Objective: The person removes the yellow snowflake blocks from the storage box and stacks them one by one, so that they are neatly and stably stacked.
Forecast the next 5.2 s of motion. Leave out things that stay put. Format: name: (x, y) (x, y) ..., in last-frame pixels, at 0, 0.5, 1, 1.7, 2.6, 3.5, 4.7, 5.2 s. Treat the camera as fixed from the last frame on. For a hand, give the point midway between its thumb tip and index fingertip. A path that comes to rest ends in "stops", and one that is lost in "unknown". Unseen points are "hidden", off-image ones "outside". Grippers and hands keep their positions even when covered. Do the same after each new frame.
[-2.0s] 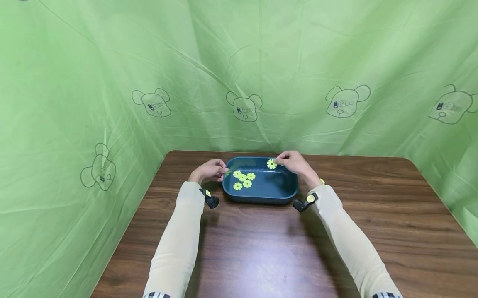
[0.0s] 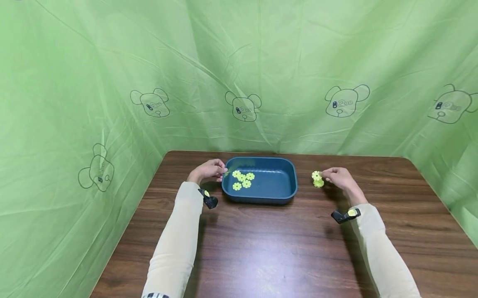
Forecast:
right hand: (321, 174) (325, 179) (325, 180) (326, 172) (300, 161) (266, 168) (249, 175) (253, 179)

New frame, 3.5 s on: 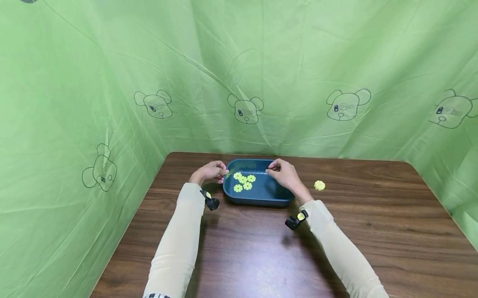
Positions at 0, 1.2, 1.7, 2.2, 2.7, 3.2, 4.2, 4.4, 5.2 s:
yellow snowflake block: (251, 178) (251, 179) (253, 180) (256, 177) (263, 173) (274, 168) (300, 169) (306, 172) (321, 181)
right hand: (267, 170) (250, 177) (254, 181) (258, 174) (265, 171) (277, 165) (305, 168) (311, 171) (326, 181)

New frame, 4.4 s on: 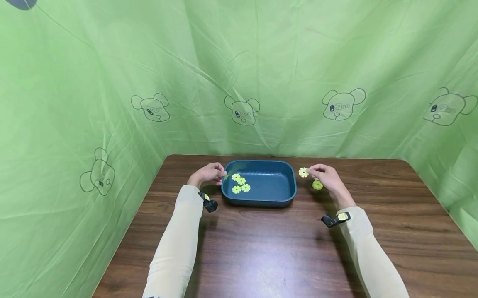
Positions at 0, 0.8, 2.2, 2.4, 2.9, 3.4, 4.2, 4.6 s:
yellow snowflake block: (303, 172) (318, 181) stops
right hand: (308, 170) (324, 180) (321, 170) (317, 166) (298, 163) (276, 167) (253, 178) (248, 181)

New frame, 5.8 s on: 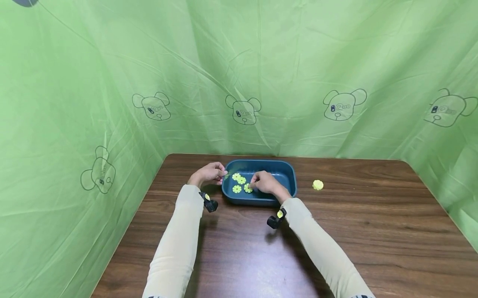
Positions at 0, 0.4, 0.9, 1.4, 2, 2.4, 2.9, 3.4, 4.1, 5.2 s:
yellow snowflake block: (249, 188) (252, 181) (263, 174) (277, 168) (296, 170) (307, 173) (317, 179) (318, 182) (318, 184) hidden
right hand: (249, 187) (254, 180) (266, 172) (282, 167) (301, 169) (313, 172) (322, 179) (325, 182) (325, 183) (301, 167)

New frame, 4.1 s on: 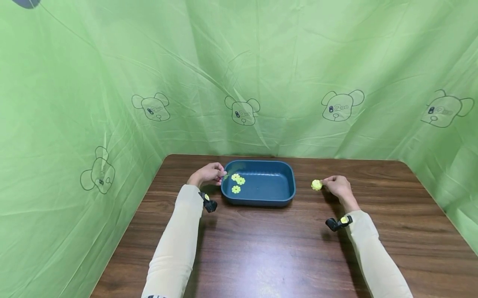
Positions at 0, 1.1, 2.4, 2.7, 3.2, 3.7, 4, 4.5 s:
right hand: (323, 183) (300, 167) (249, 178) (244, 180) (237, 186) (236, 190) (239, 188) (242, 184)

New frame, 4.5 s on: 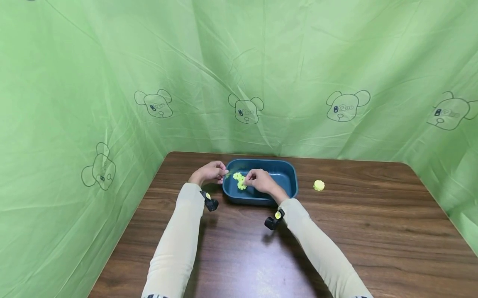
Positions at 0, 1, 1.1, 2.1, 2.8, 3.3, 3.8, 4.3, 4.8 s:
yellow snowflake block: (242, 185) (263, 175) (267, 174) (293, 172) (312, 174) (320, 180) (320, 183) stops
right hand: (244, 184) (266, 174) (270, 173) (298, 172) (317, 174) (325, 181) (326, 182) (327, 182) (325, 172)

